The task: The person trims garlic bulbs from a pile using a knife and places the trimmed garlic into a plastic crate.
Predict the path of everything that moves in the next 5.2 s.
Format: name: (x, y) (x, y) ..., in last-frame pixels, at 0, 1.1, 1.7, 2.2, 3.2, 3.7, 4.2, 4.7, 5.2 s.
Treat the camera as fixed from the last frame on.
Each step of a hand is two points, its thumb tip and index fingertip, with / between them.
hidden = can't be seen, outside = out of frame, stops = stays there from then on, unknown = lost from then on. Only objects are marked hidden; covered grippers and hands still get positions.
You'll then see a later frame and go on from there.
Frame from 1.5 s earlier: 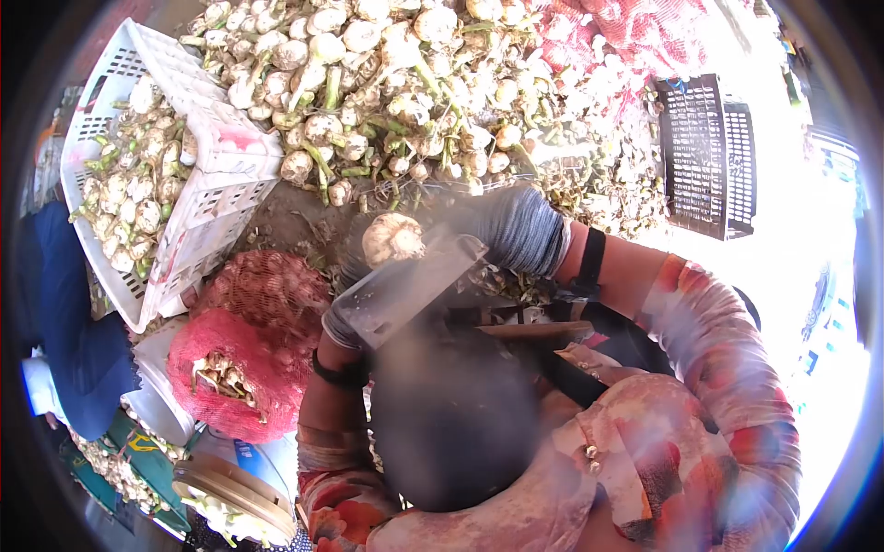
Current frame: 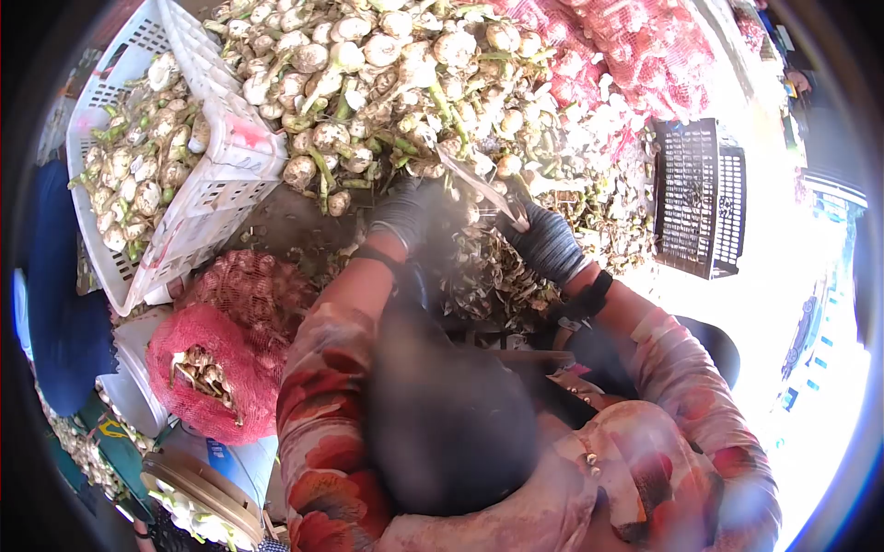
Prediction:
broad steel knife: (472, 182) (505, 193) (441, 195) (447, 206) (483, 160) (391, 204) (437, 195) (452, 202) (461, 202)
garlic bulb: hidden hidden (320, 192) (342, 210) (391, 233) (389, 249) (388, 263) (370, 267) hidden
left hand: (422, 209)/(434, 188) (330, 195)/(310, 186) (326, 220)/(308, 209) (359, 223)/(342, 196) (429, 249)/(405, 216) (417, 232)/(416, 203) (371, 230)/(377, 220) (346, 225)/(375, 229) (306, 183)/(308, 191)
right hand: (500, 224)/(510, 214) (509, 230)/(514, 222) (474, 233)/(487, 221) (481, 243)/(488, 228) (511, 209)/(504, 203) (439, 249)/(439, 209) (485, 240)/(493, 225) (490, 241)/(499, 236) (487, 236)/(502, 229)

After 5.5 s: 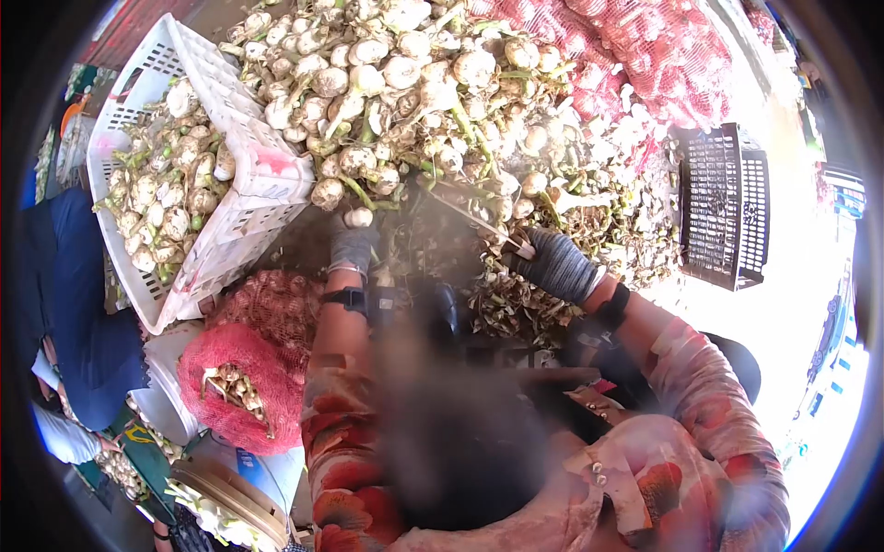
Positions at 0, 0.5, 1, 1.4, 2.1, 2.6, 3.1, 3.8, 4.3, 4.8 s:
broad steel knife: (467, 217) (412, 283) (487, 211) (453, 174) (490, 209) (490, 209) (420, 242) (487, 165) (442, 280) (524, 188)
garlic bulb: (359, 217) (402, 246) (428, 283) (463, 254) (185, 214) hidden hidden hidden hidden hidden
garlic bulb: (384, 179) (384, 179) (384, 179) (384, 179) (384, 179) (384, 175) (438, 265) (434, 217) (436, 230) (417, 250)
left hand: (373, 219)/(354, 208) (411, 285)/(411, 264) (454, 295)/(437, 262) (476, 266)/(442, 214) (167, 244)/(219, 172) (379, 176)/(372, 176) (430, 241)/(427, 221) (453, 254)/(433, 209) (417, 274)/(417, 249) (447, 280)/(436, 241)
right hand: (505, 258)/(523, 252) (492, 286)/(482, 265) (519, 241)/(520, 229) (461, 270)/(460, 238) (528, 250)/(541, 244) (515, 251)/(526, 242) (500, 253)/(499, 230) (475, 221)/(468, 236) (528, 263)/(513, 248) (560, 221)/(566, 208)

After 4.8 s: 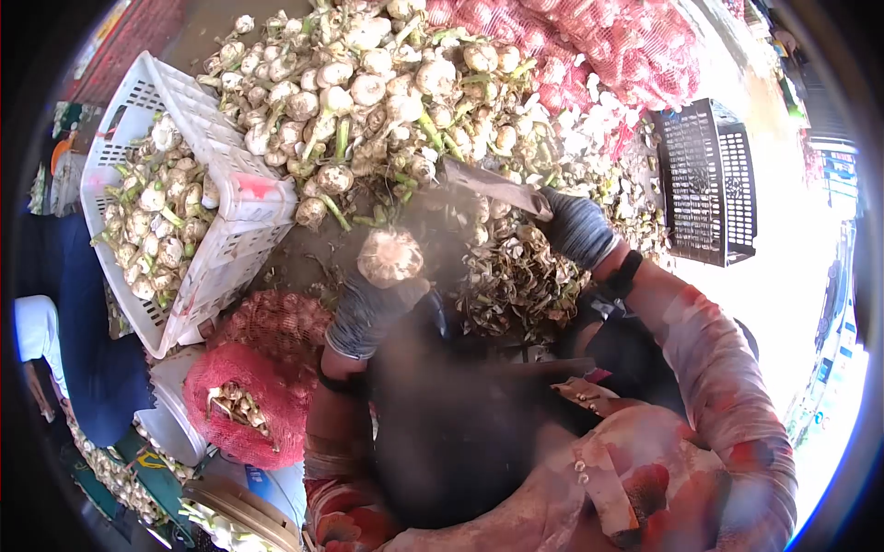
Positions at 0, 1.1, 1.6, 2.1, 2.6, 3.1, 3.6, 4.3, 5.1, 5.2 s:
broad steel knife: (495, 188) (483, 196) (474, 209) (427, 234) (416, 180) (435, 172) (408, 293) (493, 185) (448, 224) (450, 227)
garlic bulb: (389, 257) (347, 268) hidden hidden hidden hidden hidden hidden hidden hidden
garlic bulb: (334, 178) (334, 178) (331, 176) (349, 186) (372, 198) (402, 215) (415, 233) (115, 177) hidden hidden
left hand: (422, 283)/(409, 247) (380, 292)/(342, 236) (340, 184)/(314, 173) (375, 220)/(364, 208) (443, 255)/(431, 225) (419, 243)/(419, 226) (419, 289)/(404, 256) (174, 233)/(211, 170) (378, 231)/(357, 204) (380, 228)/(346, 207)
right hand: (533, 216)/(538, 203) (529, 222)/(527, 203) (515, 235)/(518, 218) (483, 251)/(483, 233) (466, 235)/(478, 213) (446, 235)/(457, 227) (492, 261)/(471, 242) (520, 215)/(531, 203) (491, 245)/(499, 235) (492, 245)/(501, 234)

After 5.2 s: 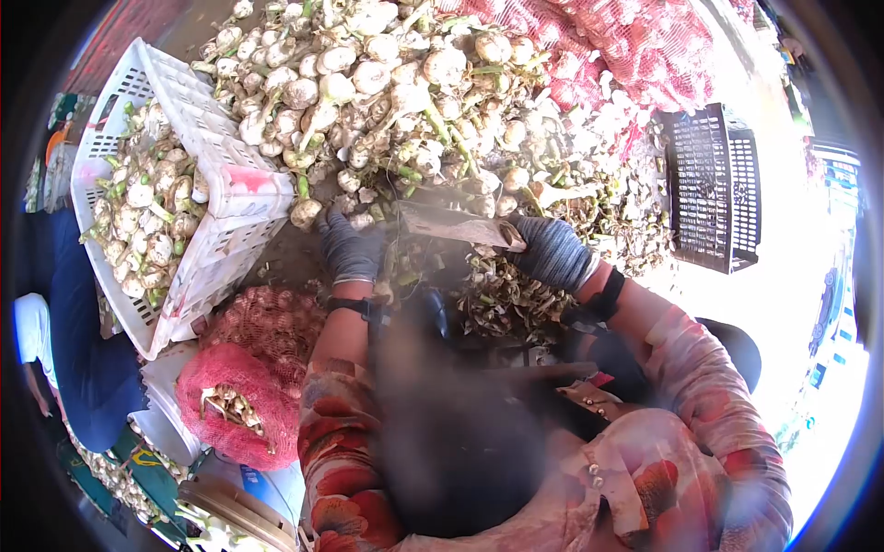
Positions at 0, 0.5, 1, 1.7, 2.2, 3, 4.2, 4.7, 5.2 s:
broad steel knife: (456, 226) (410, 250) (420, 277) (442, 165) (498, 205) (401, 258) (429, 209) (426, 122) (392, 278)
garlic bulb: (362, 221) (387, 219) (407, 245) (438, 242) (355, 263) hidden hidden hidden hidden
garlic bulb: hidden hidden hidden hidden hidden hidden hidden (392, 210) (402, 230)
left hand: (380, 223)/(345, 201) (387, 254)/(373, 230) (422, 284)/(415, 254) (434, 236)/(418, 198) (329, 225)/(335, 209) (408, 268)/(409, 256) (383, 225)/(375, 215) (400, 222)/(386, 201) (402, 274)/(401, 249)
right hand: (500, 247)/(509, 236) (479, 254)/(479, 239) (500, 267)/(482, 250) (453, 250)/(451, 219) (536, 241)/(542, 234) (480, 268)/(475, 253) (479, 242)/(488, 227) (428, 237)/(432, 216) (475, 259)/(463, 244)

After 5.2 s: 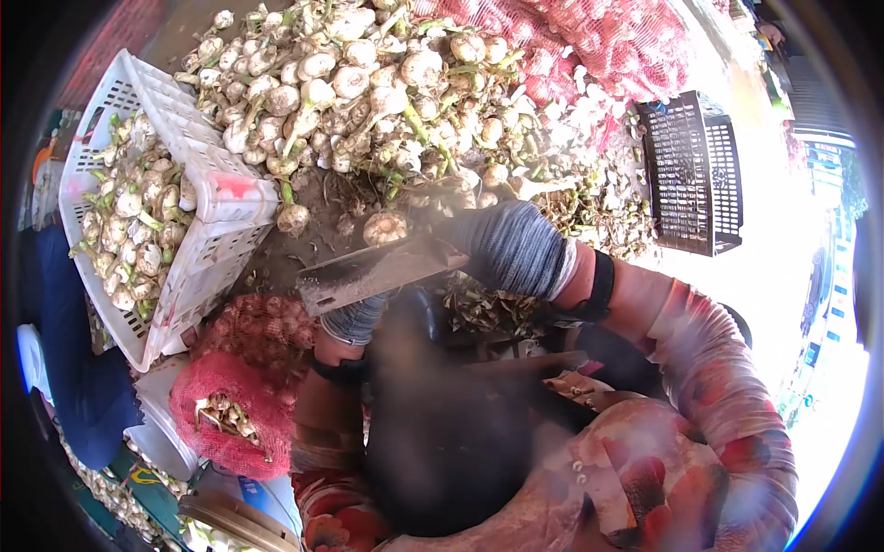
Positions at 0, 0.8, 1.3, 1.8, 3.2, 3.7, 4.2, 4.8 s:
broad steel knife: (378, 273) (446, 194) (439, 217) (381, 240) (382, 241) (408, 239) (357, 208) (227, 132)
garlic bulb: (385, 229) (377, 254) hidden hidden hidden hidden hidden hidden
garlic bulb: (291, 218) (291, 218) (290, 213) (382, 260) hidden hidden hidden hidden
left hand: (388, 272)/(385, 247) (389, 263)/(389, 228) (294, 201)/(276, 207) (366, 242)/(367, 232) unknown
right hand: (458, 250)/(446, 236) (492, 210)/(494, 198) (480, 241)/(487, 225) (447, 250)/(448, 235) (472, 263)/(463, 223) (486, 267)/(473, 224) (476, 282)/(462, 246) (389, 191)/(365, 101)

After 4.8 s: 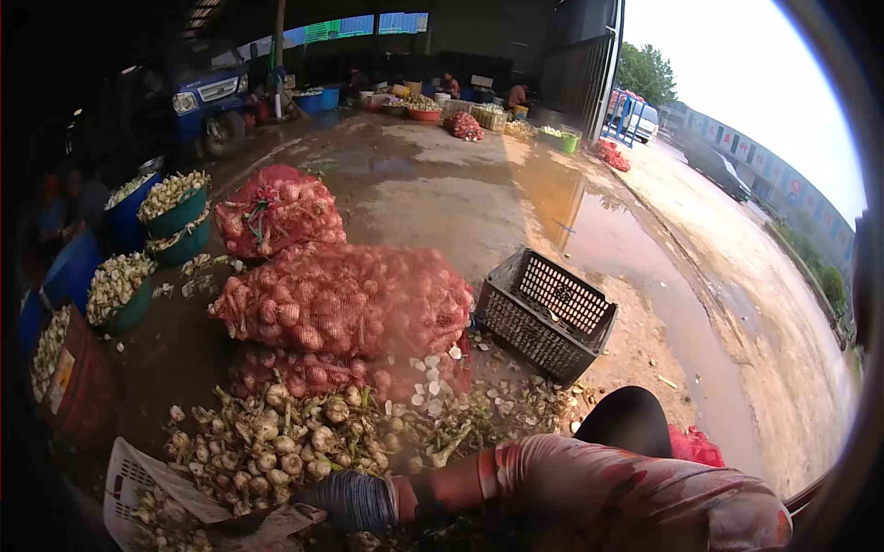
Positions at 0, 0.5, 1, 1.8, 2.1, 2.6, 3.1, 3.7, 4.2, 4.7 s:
broad steel knife: (262, 527) (254, 518) (245, 509) outside outside (380, 476) (349, 531) (393, 476) (406, 543) (356, 517)
garlic bulb: hidden hidden hidden hidden hidden outside (385, 542) outside hidden hidden
right hand: (326, 529)/(299, 503) (409, 541)/(385, 527) (296, 515)/(280, 497) (404, 545)/(383, 534) (407, 539)/(392, 536) (408, 481)/(414, 470) (388, 544)/(370, 524) (421, 483)/(429, 474) (436, 527)/(431, 521) (397, 530)/(398, 520)

